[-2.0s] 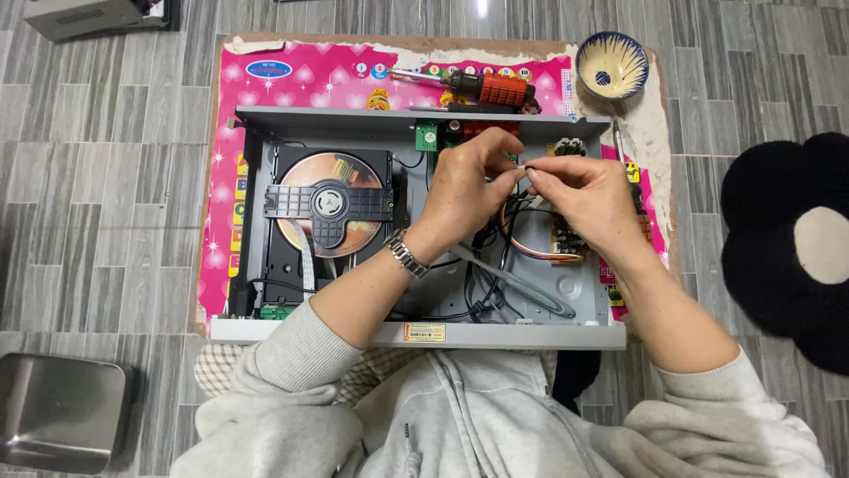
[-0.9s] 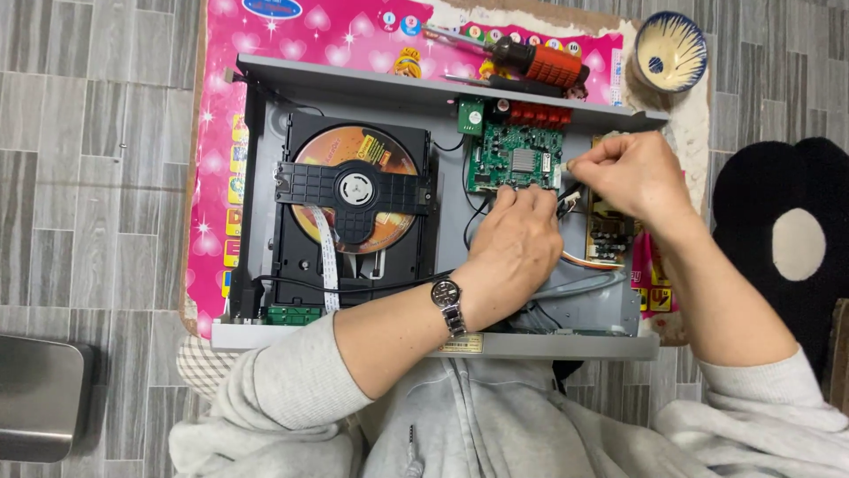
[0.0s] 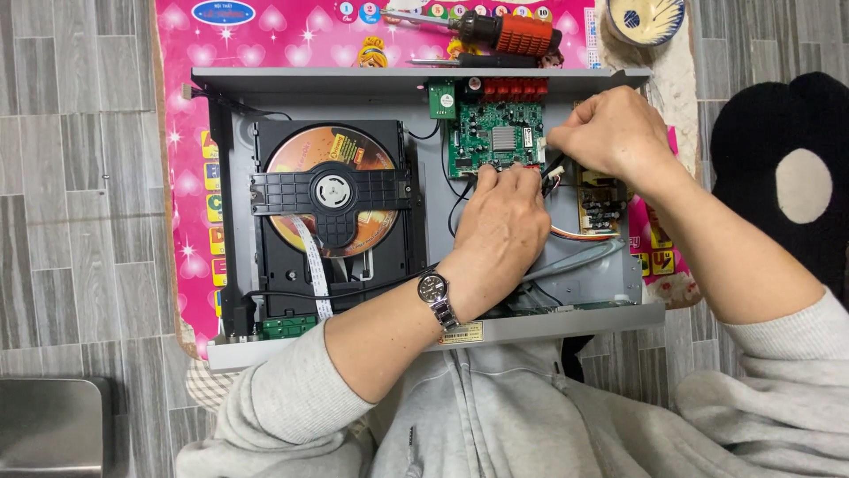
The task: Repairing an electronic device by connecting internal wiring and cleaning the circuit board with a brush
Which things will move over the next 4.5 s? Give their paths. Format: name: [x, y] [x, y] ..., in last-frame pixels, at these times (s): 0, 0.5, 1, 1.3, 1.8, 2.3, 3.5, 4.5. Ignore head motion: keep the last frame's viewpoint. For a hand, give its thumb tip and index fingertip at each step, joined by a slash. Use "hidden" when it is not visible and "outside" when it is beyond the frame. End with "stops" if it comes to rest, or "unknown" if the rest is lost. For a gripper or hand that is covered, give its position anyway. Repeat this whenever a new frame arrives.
black cable with white connector: [547, 143] [547, 144] [544, 151] [544, 148] [545, 142] [544, 144] [540, 143] [563, 153]
left hand: [523, 204]/[521, 205] [526, 206]/[525, 199] [529, 205]/[527, 202] [530, 209]/[526, 203] [531, 208]/[529, 198] [529, 207]/[524, 190] [531, 211]/[528, 202] [501, 193]/[529, 190]
right hand: [555, 135]/[563, 149] [554, 139]/[559, 147] [561, 137]/[556, 142] [555, 141]/[550, 139] [554, 139]/[547, 133] [555, 139]/[546, 135] [555, 144]/[554, 151] [603, 170]/[570, 161]

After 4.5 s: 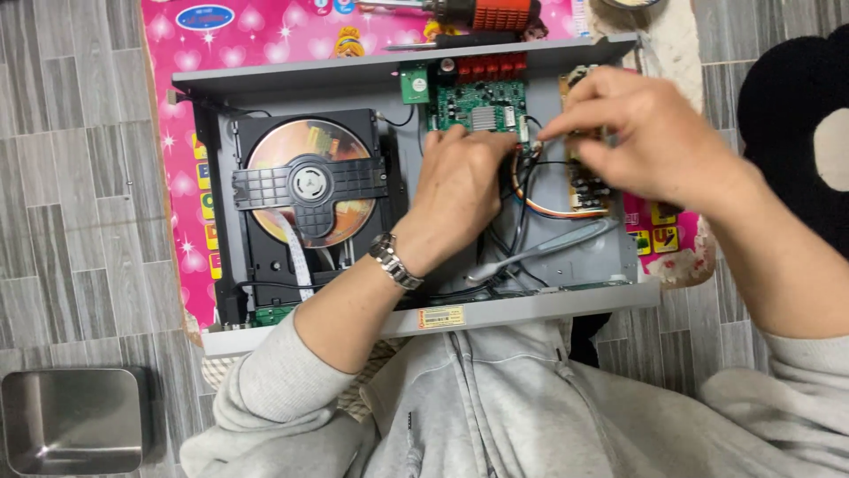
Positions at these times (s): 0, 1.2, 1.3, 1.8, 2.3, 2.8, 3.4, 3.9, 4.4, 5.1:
black cable with white connector: [533, 130] [543, 141] [545, 142] [548, 136] [548, 134] [551, 135] [550, 133] [574, 120] [550, 137] [551, 135]
left hand: [477, 176]/[505, 171] [509, 134]/[519, 150] [504, 137]/[520, 152] [510, 129]/[519, 144] [528, 131]/[536, 118] [535, 128]/[526, 137] [534, 128]/[529, 139] [524, 122]/[528, 144] [528, 131]/[531, 138] [528, 124]/[522, 142]
right hand: [577, 145]/[540, 137] [587, 129]/[544, 140] [588, 129]/[548, 143] [588, 114]/[553, 133] [585, 117]/[555, 130] [587, 114]/[556, 130] [587, 116]/[557, 130] [596, 112]/[573, 108] [590, 119]/[551, 129] [590, 117]/[558, 132]

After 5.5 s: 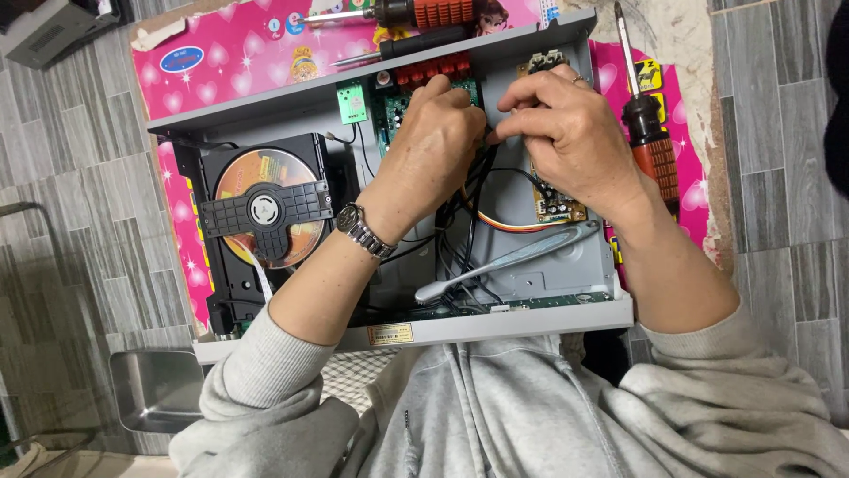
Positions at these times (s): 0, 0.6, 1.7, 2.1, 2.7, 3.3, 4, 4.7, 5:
black cable with white connector: [491, 141] [494, 134] [490, 134] [492, 134] [488, 135] [478, 132] [463, 125] [489, 131] [459, 115]
left hand: [480, 129]/[466, 148] [451, 136]/[459, 153] [483, 135]/[478, 148] [483, 121]/[481, 132] [469, 137]/[477, 138] [425, 150]/[432, 161] [324, 299]/[334, 289] [385, 322]/[368, 335] [377, 315]/[372, 298]
right hand: [532, 113]/[498, 136] [534, 117]/[500, 127] [514, 117]/[492, 131] [515, 120]/[490, 129] [517, 118]/[489, 127] [502, 123]/[482, 127] [483, 143]/[468, 126] [515, 162]/[487, 130] [469, 130]/[464, 113]

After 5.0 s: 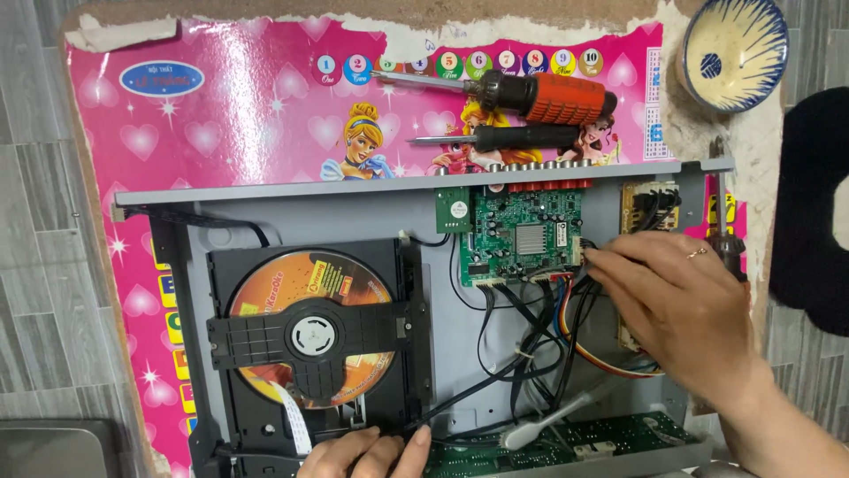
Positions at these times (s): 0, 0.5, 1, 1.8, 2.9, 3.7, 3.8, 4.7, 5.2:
black cable with white connector: [581, 251] [580, 252] [580, 251] [585, 260] [586, 274] [564, 270] [564, 271] [575, 266] [578, 272]
left hand: [422, 444]/[425, 430] [429, 450]/[417, 438] [428, 446]/[416, 439] [411, 435]/[425, 429] [504, 386]/[523, 393] [545, 277]/[554, 259] [543, 275]/[552, 259] [554, 285]/[564, 268] [561, 299]/[570, 279]
right hand: [592, 272]/[591, 254] [592, 273]/[584, 264] [590, 266]/[587, 260] [611, 279]/[597, 277] [591, 281]/[592, 271] [584, 279]/[573, 250] [583, 285]/[576, 257] [585, 269]/[584, 231] [583, 272]/[589, 233]

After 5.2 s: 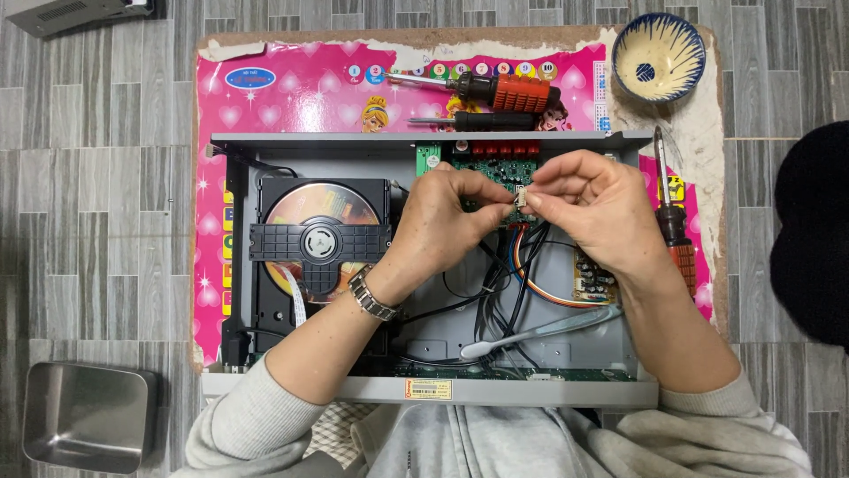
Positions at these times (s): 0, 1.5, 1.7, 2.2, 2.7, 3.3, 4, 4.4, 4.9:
black cable with white connector: [521, 197] [495, 203] [493, 200] [500, 202] [515, 208] [523, 204] [512, 214] [527, 216] [507, 205]
left hand: [506, 213]/[511, 195] [487, 206]/[503, 194] [483, 205]/[498, 190] [489, 207]/[496, 195] [506, 215]/[515, 205] [518, 208]/[523, 201] [505, 214]/[511, 213] [523, 212]/[526, 211] [500, 204]/[504, 199]
right hand: [529, 201]/[533, 171] [580, 198]/[547, 220] [589, 204]/[550, 223] [586, 208]/[551, 222] [583, 209]/[550, 221] [594, 221]/[556, 222] [580, 223]/[540, 217] [581, 218]/[549, 215] [583, 223]/[549, 216]

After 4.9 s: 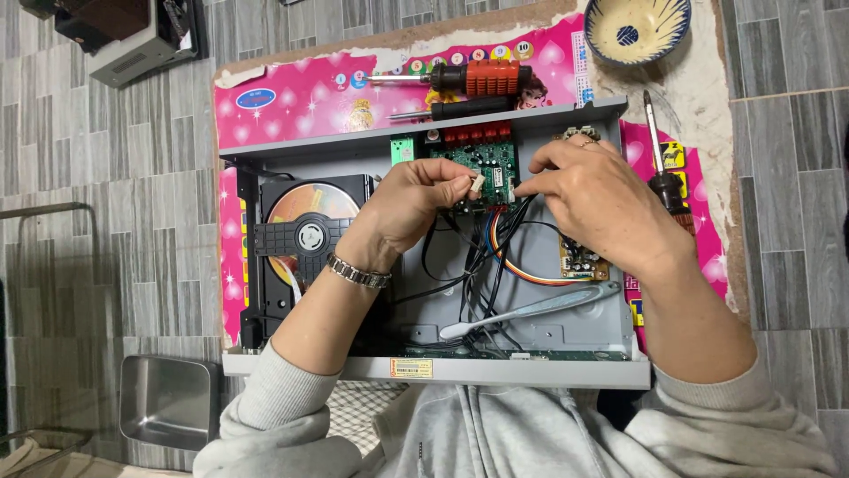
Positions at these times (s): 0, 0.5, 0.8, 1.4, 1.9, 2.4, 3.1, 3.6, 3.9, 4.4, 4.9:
black cable with white connector: [476, 185] [481, 188] [504, 198] [508, 193] [510, 203] [499, 197] [509, 188] [517, 195] [521, 197] [526, 200] hidden
left hand: [468, 184]/[474, 180] [473, 188]/[478, 183] [501, 195]/[492, 195] [507, 190]/[502, 197] [505, 207]/[506, 198] [498, 203]/[493, 213] [491, 191]/[484, 199] [493, 189]/[492, 186] [529, 166]/[538, 177] [519, 183]/[516, 160] [528, 170]/[543, 172]
right hand: [553, 195]/[519, 192] [555, 196]/[517, 194] [555, 200]/[521, 202] [567, 199]/[523, 200] [512, 215]/[503, 189] [507, 186]/[512, 195] [532, 169]/[533, 160] [536, 180]/[530, 175] [551, 198]/[539, 196] [549, 196]/[524, 193] [559, 192]/[556, 201]

